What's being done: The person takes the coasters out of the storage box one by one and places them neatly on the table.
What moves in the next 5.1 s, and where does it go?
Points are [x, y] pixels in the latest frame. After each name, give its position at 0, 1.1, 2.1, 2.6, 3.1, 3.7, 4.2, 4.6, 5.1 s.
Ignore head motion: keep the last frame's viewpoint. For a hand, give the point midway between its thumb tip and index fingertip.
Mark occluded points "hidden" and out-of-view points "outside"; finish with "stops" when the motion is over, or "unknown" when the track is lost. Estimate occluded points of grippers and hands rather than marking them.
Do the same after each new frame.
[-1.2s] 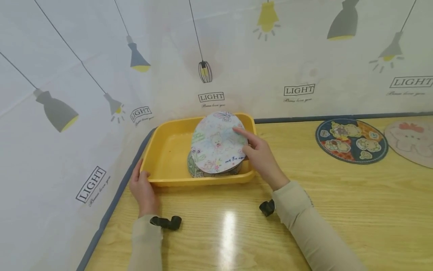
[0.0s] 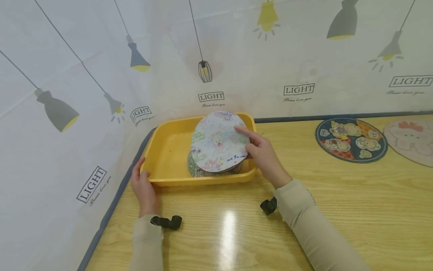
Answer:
white floral round coaster: [220, 142] [245, 136] [274, 129] [291, 125] [294, 124] [293, 127] [294, 127] [292, 127] [289, 137]
right hand: [240, 137] [267, 131] [296, 124] [312, 123] [316, 124] [312, 127] [312, 129] [306, 130] [307, 133]

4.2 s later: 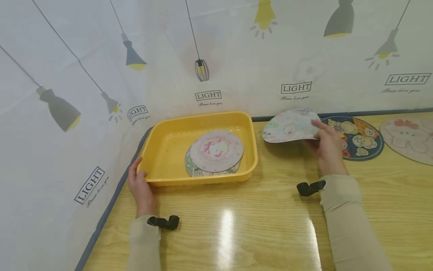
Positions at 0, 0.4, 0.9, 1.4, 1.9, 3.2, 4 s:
white floral round coaster: [292, 126] [289, 126] [286, 135] [285, 138] stops
right hand: [309, 127] [304, 129] [304, 131] [303, 134] [301, 138] [300, 142] [304, 138]

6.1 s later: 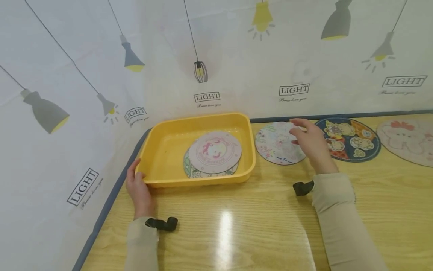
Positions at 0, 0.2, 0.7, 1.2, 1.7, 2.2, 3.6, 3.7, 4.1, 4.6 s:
right hand: [288, 123] [284, 123] [274, 122] [257, 130] [241, 138] [226, 153] [228, 168] [229, 168] [228, 168] [223, 161]

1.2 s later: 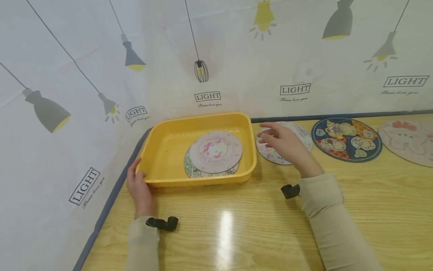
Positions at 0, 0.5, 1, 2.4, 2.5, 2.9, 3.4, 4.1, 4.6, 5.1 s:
right hand: [258, 130] [242, 138] [227, 152] [229, 167] [229, 168] [229, 168] [223, 161] [225, 168] [222, 159] [226, 156]

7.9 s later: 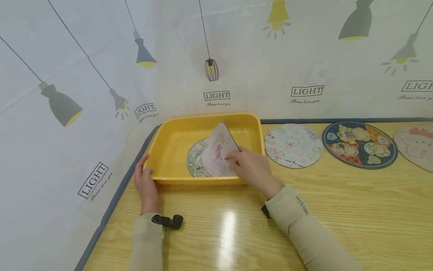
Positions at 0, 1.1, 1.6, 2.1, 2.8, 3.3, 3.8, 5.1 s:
pink cartoon round coaster: [221, 152] [223, 152] [227, 149] [227, 149] [226, 146] [226, 146] [227, 149] [244, 150]
right hand: [230, 160] [233, 154] [236, 148] [236, 149] [240, 147] [244, 147] [244, 148] [265, 149]

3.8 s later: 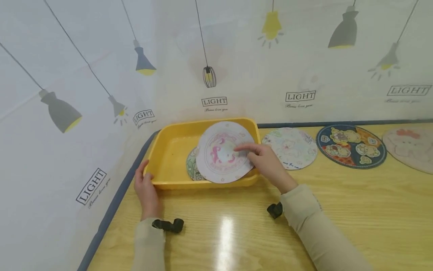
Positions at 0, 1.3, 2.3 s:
pink cartoon round coaster: [226, 152] [242, 153] [300, 151]
right hand: [243, 151] [263, 151] [317, 154]

